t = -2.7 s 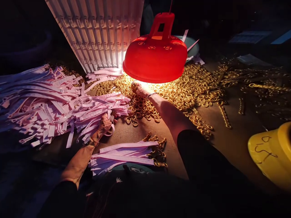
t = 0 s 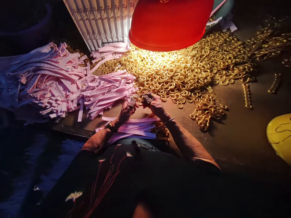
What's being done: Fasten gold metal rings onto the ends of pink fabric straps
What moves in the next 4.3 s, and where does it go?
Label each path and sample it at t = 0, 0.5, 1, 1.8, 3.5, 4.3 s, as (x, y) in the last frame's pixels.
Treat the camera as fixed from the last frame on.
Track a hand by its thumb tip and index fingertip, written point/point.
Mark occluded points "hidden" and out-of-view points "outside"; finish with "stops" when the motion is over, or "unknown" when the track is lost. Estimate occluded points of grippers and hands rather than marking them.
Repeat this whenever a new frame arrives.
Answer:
pink fabric strap: (131, 104) (132, 103) (133, 103) (133, 109) (142, 126) (114, 124)
gold metal ring: (138, 101) (143, 104) (140, 105) (142, 97) (152, 124) (151, 122)
right hand: (140, 97)/(141, 98) (139, 104)/(138, 103) unknown

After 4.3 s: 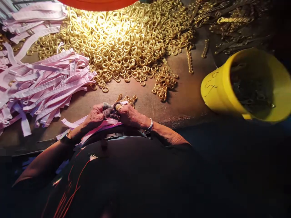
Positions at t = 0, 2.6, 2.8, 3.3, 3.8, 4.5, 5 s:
pink fabric strap: hidden (93, 96) (93, 94) (93, 95) (85, 83) (93, 91) (95, 91)
gold metal ring: hidden hidden hidden (99, 42) (101, 77) (99, 92) (103, 91)
left hand: (117, 112)/(112, 112) (104, 99)/(102, 97) (104, 97)/(102, 98) (104, 95)/(100, 99) (98, 80)/(94, 86) (103, 88)/(102, 88) (108, 93)/(102, 95)
right hand: (110, 116)/(117, 114) (103, 49)/(101, 47) (101, 45)/(98, 42) (103, 45)/(100, 42) (97, 79)/(99, 75) (97, 89)/(98, 87) (103, 88)/(110, 91)

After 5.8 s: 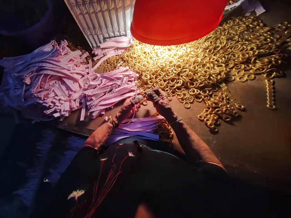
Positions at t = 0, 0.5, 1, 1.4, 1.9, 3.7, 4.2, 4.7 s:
pink fabric strap: (134, 111) (136, 110) (140, 110) (138, 111) (130, 123) hidden hidden hidden
gold metal ring: (144, 97) (146, 101) (148, 102) (148, 102) (149, 113) hidden hidden hidden
left hand: (142, 94)/(142, 97) (146, 94)/(142, 99) (150, 99)/(144, 103) (150, 101)/(144, 104) (149, 109)/(142, 111) unknown
right hand: (148, 92)/(149, 95) (147, 93)/(150, 97) (145, 95)/(150, 100) (143, 93)/(145, 95) (142, 119)/(147, 117) (215, 113)/(216, 119) (171, 98)/(167, 98) (143, 98)/(145, 98)

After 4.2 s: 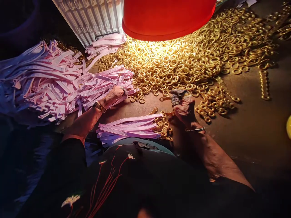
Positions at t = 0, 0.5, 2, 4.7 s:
pink fabric strap: (121, 82) (120, 84) (132, 103) (114, 114)
gold metal ring: hidden hidden (150, 64) (143, 101)
left hand: (125, 93)/(125, 94) (131, 96)/(129, 95) (143, 104)/(137, 105) (143, 97)/(140, 100)
right hand: (168, 94)/(164, 95) (140, 96)/(142, 96) (151, 65)/(148, 62) (142, 95)/(144, 96)

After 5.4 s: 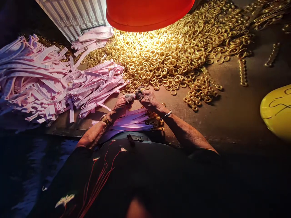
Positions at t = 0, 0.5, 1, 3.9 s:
pink fabric strap: (109, 110) (125, 104) (104, 122) hidden
gold metal ring: (136, 96) (134, 97) (145, 114) hidden
left hand: (137, 97)/(133, 99) (138, 94)/(128, 100) (142, 119)/(133, 121) (109, 88)/(105, 81)
right hand: (137, 96)/(139, 96) (131, 98)/(135, 101) (132, 121)/(138, 119) (139, 93)/(139, 90)

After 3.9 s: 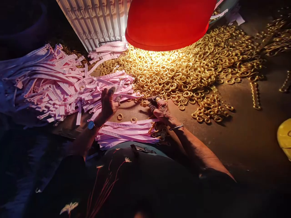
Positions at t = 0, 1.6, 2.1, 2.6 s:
right hand: (147, 104)/(147, 101) (150, 64)/(147, 66) unknown

